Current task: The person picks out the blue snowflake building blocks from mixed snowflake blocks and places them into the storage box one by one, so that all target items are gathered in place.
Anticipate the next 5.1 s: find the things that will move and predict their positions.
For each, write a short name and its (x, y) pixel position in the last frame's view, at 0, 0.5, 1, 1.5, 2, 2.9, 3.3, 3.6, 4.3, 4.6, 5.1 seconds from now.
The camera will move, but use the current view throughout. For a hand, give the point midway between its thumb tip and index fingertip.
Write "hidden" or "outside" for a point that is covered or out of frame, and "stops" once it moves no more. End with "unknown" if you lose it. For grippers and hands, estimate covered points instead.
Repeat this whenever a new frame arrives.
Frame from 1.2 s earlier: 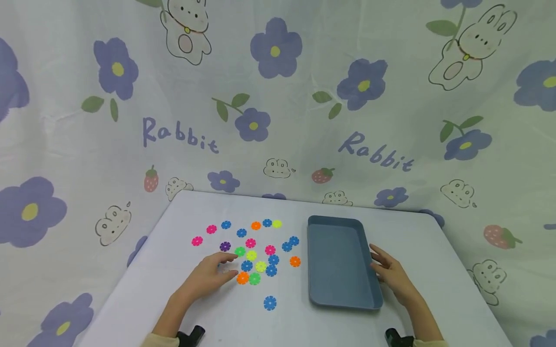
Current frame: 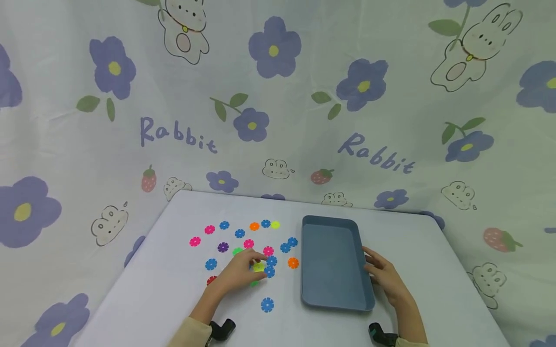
blue snowflake block: (269, 272) (269, 272) (269, 272) (270, 274) (274, 271) (279, 273) (282, 272) (288, 264) (316, 244) (326, 238) (337, 231)
left hand: (261, 271) (264, 275) (264, 276) (264, 277) (268, 275) (276, 276) (278, 273) (284, 264) (311, 242) (320, 238) (331, 231)

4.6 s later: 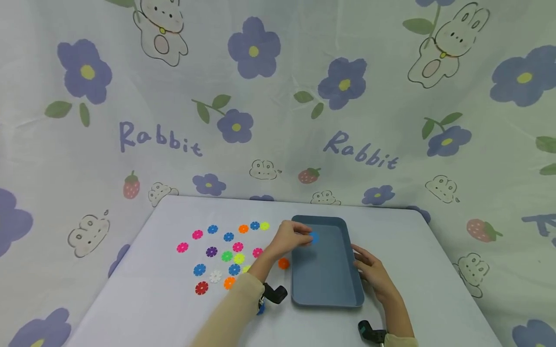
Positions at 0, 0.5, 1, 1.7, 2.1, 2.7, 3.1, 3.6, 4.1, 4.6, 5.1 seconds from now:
blue snowflake block: (314, 237) (325, 230) (331, 227) (336, 228) stops
left hand: (308, 238) (319, 230) (325, 227) (330, 227) (328, 228) (328, 231) stops

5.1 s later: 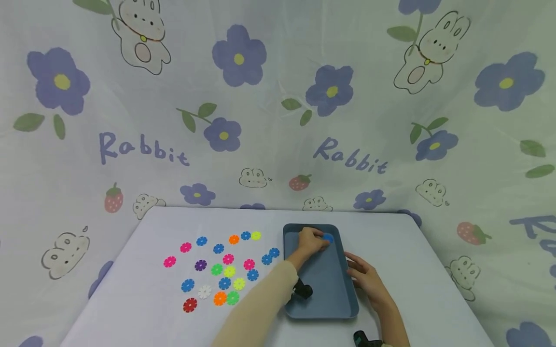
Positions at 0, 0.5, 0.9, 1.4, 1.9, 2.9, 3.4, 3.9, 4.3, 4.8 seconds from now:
left hand: (323, 240) (323, 237) (319, 235) (295, 242) (271, 251) (242, 279) (243, 286) (245, 281) (247, 281) (250, 279)

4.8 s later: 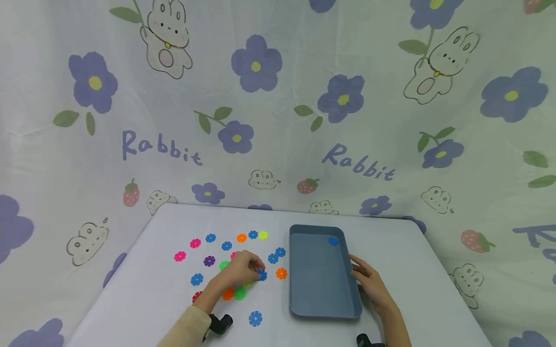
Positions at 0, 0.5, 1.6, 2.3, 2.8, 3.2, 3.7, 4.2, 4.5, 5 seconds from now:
blue snowflake block: (261, 275) (283, 260) (322, 250) (334, 251) stops
left hand: (258, 277) (276, 259) (315, 249) (327, 249) stops

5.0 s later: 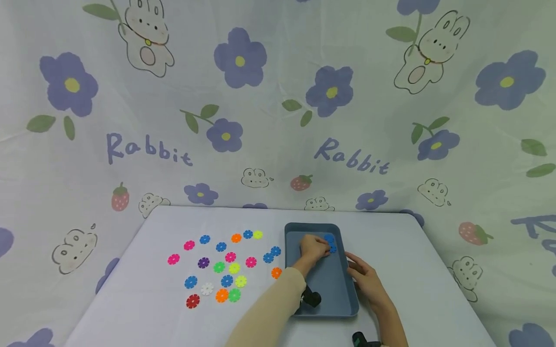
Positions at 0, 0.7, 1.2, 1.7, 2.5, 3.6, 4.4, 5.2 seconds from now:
left hand: (326, 249) (326, 249) (327, 249) (322, 240) (297, 226) (248, 283) (245, 321) (244, 325)

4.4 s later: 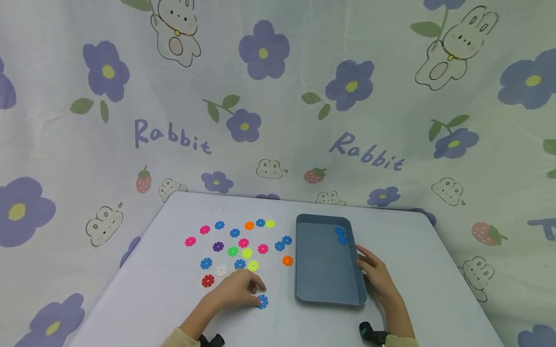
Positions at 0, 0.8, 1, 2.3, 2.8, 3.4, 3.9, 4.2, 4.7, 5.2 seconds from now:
blue snowflake block: (261, 302) (262, 301) (262, 301) (299, 261) (322, 253) (337, 249) (343, 247) stops
left hand: (258, 303) (257, 307) (258, 303) (294, 262) (316, 253) (332, 248) (336, 245) (338, 246) stops

